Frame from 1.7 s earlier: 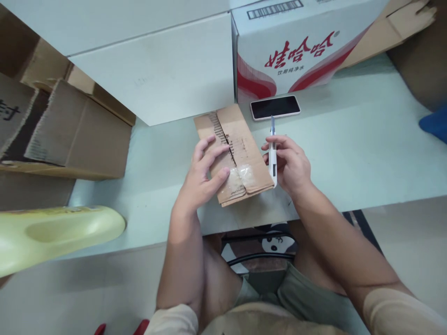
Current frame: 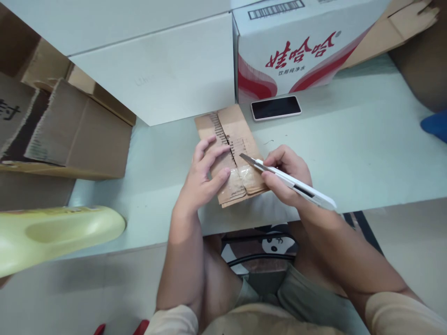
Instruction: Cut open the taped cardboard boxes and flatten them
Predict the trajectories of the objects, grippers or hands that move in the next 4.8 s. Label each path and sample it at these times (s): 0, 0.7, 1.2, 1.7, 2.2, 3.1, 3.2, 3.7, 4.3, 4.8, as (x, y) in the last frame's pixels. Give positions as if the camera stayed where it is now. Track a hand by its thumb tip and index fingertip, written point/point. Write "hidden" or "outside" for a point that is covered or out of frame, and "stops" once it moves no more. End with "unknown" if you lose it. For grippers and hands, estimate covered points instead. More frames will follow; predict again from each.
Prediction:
white utility knife: (291, 183) (292, 186) (292, 186) (289, 189) (286, 194) (283, 194) (287, 194) (299, 170) (277, 177) (304, 207)
right hand: (259, 174)/(264, 169) (260, 176)/(264, 174) (260, 175)/(264, 175) (260, 176)/(265, 177) (257, 176)/(261, 179) (254, 177)/(257, 178) (256, 176)/(260, 177) (274, 155)/(278, 149) (252, 172)/(250, 158) (260, 187)/(267, 192)

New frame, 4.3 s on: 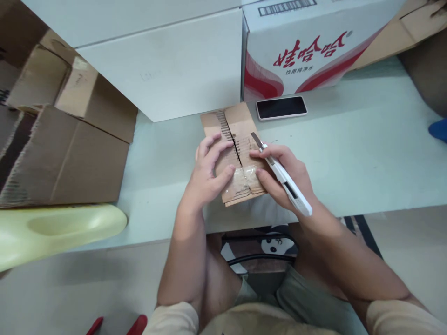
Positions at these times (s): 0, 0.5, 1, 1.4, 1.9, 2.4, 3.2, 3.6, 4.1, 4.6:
white utility knife: (283, 177) (311, 208) (291, 211) (287, 212) (280, 210) (290, 213) (298, 218) (306, 219) (312, 216) (342, 211)
left hand: (236, 168)/(232, 145) (237, 167)/(232, 145) (236, 167)/(233, 145) (237, 166)/(232, 146) (236, 165)/(233, 145) (235, 165)/(233, 146) (232, 161)/(233, 146) stops
right hand: (257, 171)/(256, 157) (266, 186)/(273, 192) (261, 185)/(264, 191) (259, 185)/(261, 190) (255, 181)/(256, 189) (262, 186)/(267, 195) (265, 193)/(271, 200) (269, 195)/(274, 202) (271, 193)/(278, 201) (287, 192)/(292, 202)

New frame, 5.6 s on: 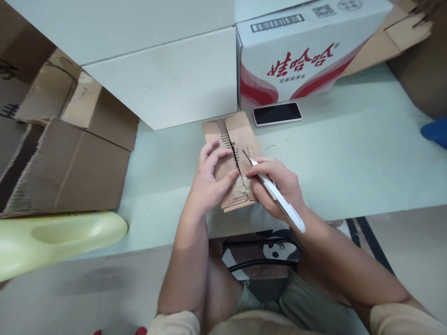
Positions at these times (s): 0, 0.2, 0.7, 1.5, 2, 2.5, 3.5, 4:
small taped brown cardboard box: (236, 161) (237, 161) (237, 158) (237, 157) (237, 150) stops
white utility knife: (276, 194) (283, 190) (288, 190) (286, 192) (282, 193) stops
left hand: (239, 171)/(232, 155) (235, 171)/(236, 158) (252, 186)/(242, 153) (240, 196)/(248, 162) (221, 180)/(240, 164) (219, 179)/(234, 158) (224, 179)/(231, 154) (226, 178)/(231, 154)
right hand: (254, 179)/(248, 178) (257, 178)/(255, 172) (264, 178)/(266, 170) (264, 180)/(265, 174) (259, 182)/(260, 175) (257, 182)/(258, 176) (257, 182)/(256, 170) (258, 182)/(255, 173)

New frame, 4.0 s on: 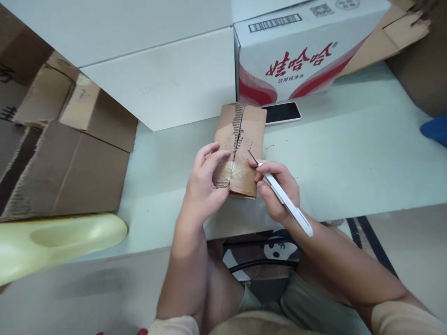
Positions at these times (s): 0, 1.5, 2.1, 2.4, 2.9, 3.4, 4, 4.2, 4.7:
small taped brown cardboard box: (237, 151) (243, 152) (265, 162) stops
white utility knife: (283, 195) (311, 189) (342, 205) (332, 204) (325, 198) (334, 183) (329, 193) (328, 191) (329, 188)
left hand: (226, 179)/(231, 155) (223, 181)/(235, 155) (239, 185)/(252, 168) (239, 186)/(253, 170) (238, 181)/(253, 169) (236, 180)/(252, 169) stops
right hand: (258, 183)/(254, 174) (276, 183)/(272, 173) (269, 200)/(280, 204) (263, 200)/(273, 203) (259, 196)/(269, 200) (270, 182)/(278, 189) (261, 190)/(272, 195) (262, 188)/(272, 193) (264, 183)/(273, 190)

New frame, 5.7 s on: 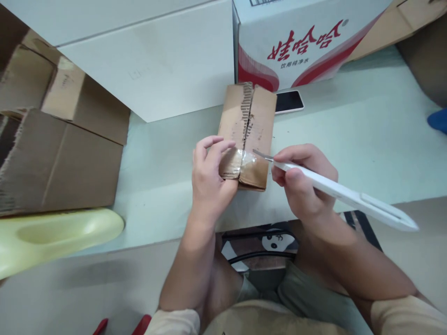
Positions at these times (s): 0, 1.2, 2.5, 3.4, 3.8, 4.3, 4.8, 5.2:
small taped brown cardboard box: (247, 135) (252, 138) stops
white utility knife: (335, 190) (339, 189) (319, 217) (318, 218) (314, 221) (296, 228) (311, 231) (313, 235)
left hand: (224, 174)/(234, 148) (233, 178)/(247, 149) (241, 176)/(248, 150) (241, 176)/(249, 151) (240, 175)/(249, 151) (242, 177)/(249, 151) (240, 176)/(249, 151) (239, 176)/(248, 152)
right hand: (284, 172)/(274, 164) (275, 166)/(268, 165) (270, 170)/(277, 179) (269, 173)/(276, 180) (268, 175)/(276, 182) (265, 180)/(270, 186) (266, 183)/(274, 186) (266, 187)/(275, 190)

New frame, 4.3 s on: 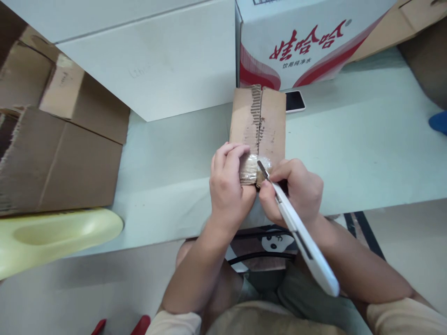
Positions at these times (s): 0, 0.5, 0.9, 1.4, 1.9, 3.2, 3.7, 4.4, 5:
white utility knife: (299, 231) (314, 235) (316, 238) (338, 245) (335, 228) (330, 235) (326, 233) (332, 235) (336, 236)
right hand: (266, 182)/(272, 188) (268, 185)/(276, 188) (268, 189)/(277, 192) (269, 196)/(281, 202) (273, 187)/(282, 190) (273, 188)/(282, 195) (273, 187)/(281, 193) (272, 190)/(282, 196) (272, 193)/(282, 199)

